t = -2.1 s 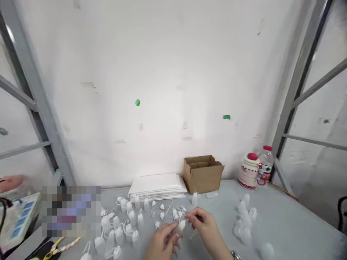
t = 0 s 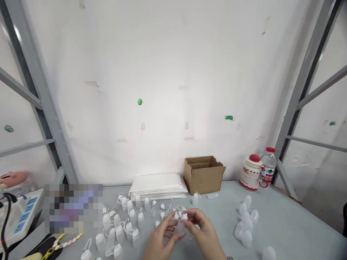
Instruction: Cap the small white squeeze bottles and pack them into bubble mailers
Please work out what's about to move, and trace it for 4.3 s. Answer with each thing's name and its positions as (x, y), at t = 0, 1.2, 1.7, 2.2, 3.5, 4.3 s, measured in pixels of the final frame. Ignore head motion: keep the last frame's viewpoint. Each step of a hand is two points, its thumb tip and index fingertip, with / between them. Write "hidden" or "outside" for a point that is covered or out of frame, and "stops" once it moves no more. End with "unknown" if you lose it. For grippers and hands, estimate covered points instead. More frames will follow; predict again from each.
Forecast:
small white squeeze bottle with tethered cap: (180, 225) (209, 205) stops
small white squeeze bottle: (269, 253) hidden hidden (210, 232) (175, 227) (172, 224)
left hand: (179, 232)/(177, 213) (165, 223)/(170, 225) (170, 217)/(173, 217) (170, 215)/(169, 208) (168, 215)/(172, 208) (168, 224)/(174, 216)
right hand: (184, 216)/(184, 214) (238, 206)/(237, 202) unknown

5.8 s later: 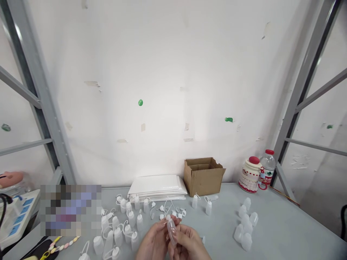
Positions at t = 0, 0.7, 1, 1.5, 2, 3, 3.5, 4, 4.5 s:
thin white cap tether: (168, 209) (171, 208) (170, 208) (161, 216) (165, 223) (170, 219) (169, 213) (169, 212) (162, 215)
right hand: (173, 227)/(173, 240) (176, 229)/(169, 236) (179, 230)/(171, 237) (171, 234)/(170, 232) (170, 233)/(173, 233) (174, 236)/(169, 240) (175, 235)/(167, 242) (176, 236)/(169, 248) (171, 236)/(171, 233)

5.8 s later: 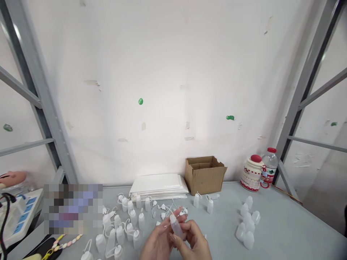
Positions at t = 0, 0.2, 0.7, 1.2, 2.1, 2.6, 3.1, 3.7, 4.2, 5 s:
small white squeeze bottle: (176, 227) (176, 228) (175, 229) (174, 233) (174, 229) (173, 228) (160, 220) (161, 221) (169, 227) (175, 230)
thin white cap tether: (170, 212) (170, 212) (169, 213) (168, 216) (168, 213) (170, 212) (160, 244) (160, 245) (163, 241) (168, 235)
left hand: (168, 223)/(178, 211) (168, 222)/(178, 212) (170, 223)/(179, 220) (174, 227)/(179, 228) (174, 220)/(181, 218) (172, 218)/(179, 221) (160, 206)/(161, 203) (162, 207)/(155, 207) (171, 213)/(165, 207) (178, 230)/(170, 229)
right hand: (172, 233)/(178, 233) (173, 234)/(177, 235) (172, 236)/(175, 236) (170, 240)/(175, 240) (172, 233)/(171, 233) (172, 234)/(165, 236) (191, 214)/(181, 207) (183, 218)/(179, 219) (184, 208)/(182, 208) (179, 223)/(179, 220)

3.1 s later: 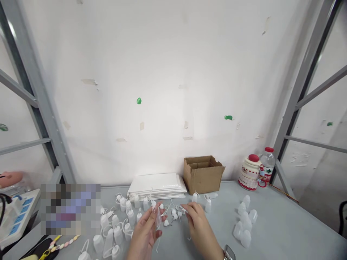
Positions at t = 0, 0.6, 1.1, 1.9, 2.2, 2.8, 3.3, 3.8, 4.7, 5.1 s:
small white squeeze bottle: (158, 219) (159, 220) (167, 226) (173, 229) (173, 232) (174, 233) (174, 231) (175, 231) (173, 228) (173, 229)
thin white cap tether: (158, 243) (158, 245) (161, 240) (166, 234) (167, 237) hidden hidden hidden hidden hidden
white nozzle cap: (179, 214) (178, 217) (183, 209) (178, 220) (179, 226) (180, 227) (179, 226) (179, 228) (176, 226) (176, 226)
left hand: (158, 206)/(159, 203) (160, 207)/(153, 206) (169, 212)/(163, 206) (176, 229)/(168, 228) (177, 232)/(169, 231) (175, 233)/(175, 233) (173, 233)/(175, 229) (174, 233)/(175, 232) (169, 229)/(174, 221) (166, 231)/(175, 221)
right hand: (189, 213)/(180, 206) (182, 217)/(177, 218) (182, 207)/(180, 207) (177, 222)/(177, 219) (179, 226)/(178, 224) (184, 228)/(178, 226) (181, 226)/(182, 231) (180, 218)/(181, 233) (180, 226)/(180, 229) (182, 226)/(181, 237)

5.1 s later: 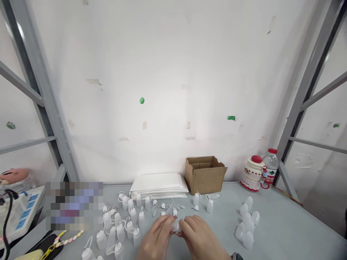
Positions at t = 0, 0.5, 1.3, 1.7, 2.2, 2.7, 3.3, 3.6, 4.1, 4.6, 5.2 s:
small white squeeze bottle: (175, 228) (175, 232) (170, 217) (174, 221) (177, 226) (178, 226) (180, 229) (179, 228) (179, 227) (179, 230) (175, 225)
thin white cap tether: hidden (185, 241) (182, 208) (184, 209) (187, 214) (184, 212) (182, 213) (183, 213) (183, 212) (183, 217) (181, 208)
white nozzle cap: (178, 226) (178, 230) (173, 213) (177, 218) (180, 222) (180, 223) (182, 226) (181, 225) (181, 225) (181, 227) (178, 220)
left hand: (168, 230)/(177, 220) (167, 236)/(174, 226) (169, 222)/(173, 208) (174, 228)/(177, 215) (177, 232)/(180, 221) (178, 234)/(180, 223) (179, 235)/(181, 225) (178, 235)/(180, 225) (178, 234)/(180, 224) (179, 235)/(181, 226) (175, 225)/(173, 211)
right hand: (184, 226)/(182, 236) (180, 226)/(186, 244) (194, 201)/(189, 203) (190, 206)/(189, 207) (192, 204)/(192, 205) (187, 208)/(190, 219) (188, 212)/(186, 221) (188, 212)/(187, 222) (187, 210)/(187, 222) (184, 212)/(187, 223) (190, 205)/(186, 214)

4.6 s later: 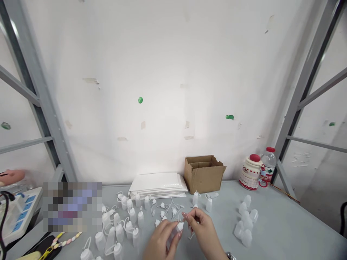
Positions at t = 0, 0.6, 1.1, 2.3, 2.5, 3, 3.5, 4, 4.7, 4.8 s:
small white squeeze bottle: (178, 229) (175, 224) (174, 228) (216, 201) stops
thin white cap tether: (183, 216) (181, 207) (182, 212) (213, 194) stops
white nozzle cap: (181, 226) (177, 220) (181, 221) (217, 196) stops
small white squeeze bottle: (247, 238) (247, 238) (247, 238) (247, 238) (247, 238) (244, 238) (216, 241) (184, 227) (186, 229) (185, 233)
thin white cap tether: (191, 236) (191, 236) (191, 236) (191, 236) (191, 236) (191, 236) (191, 236) (187, 229) (181, 219) (181, 222)
left hand: (178, 234)/(180, 225) (174, 224)/(172, 210) (177, 228)/(169, 205) (160, 225)/(163, 216) (160, 230)/(162, 218) (158, 232)/(161, 220) (189, 256)/(192, 238) (169, 234)/(174, 233) (179, 228)/(178, 226) (179, 229)/(177, 228)
right hand: (183, 211)/(187, 222) (189, 204)/(185, 213) (177, 225)/(178, 221) (244, 200)/(240, 191) (241, 220)/(244, 212) (236, 237)/(235, 232) (215, 245)/(207, 232) (189, 236)/(182, 233) (177, 233)/(178, 237) (173, 239)/(176, 240)

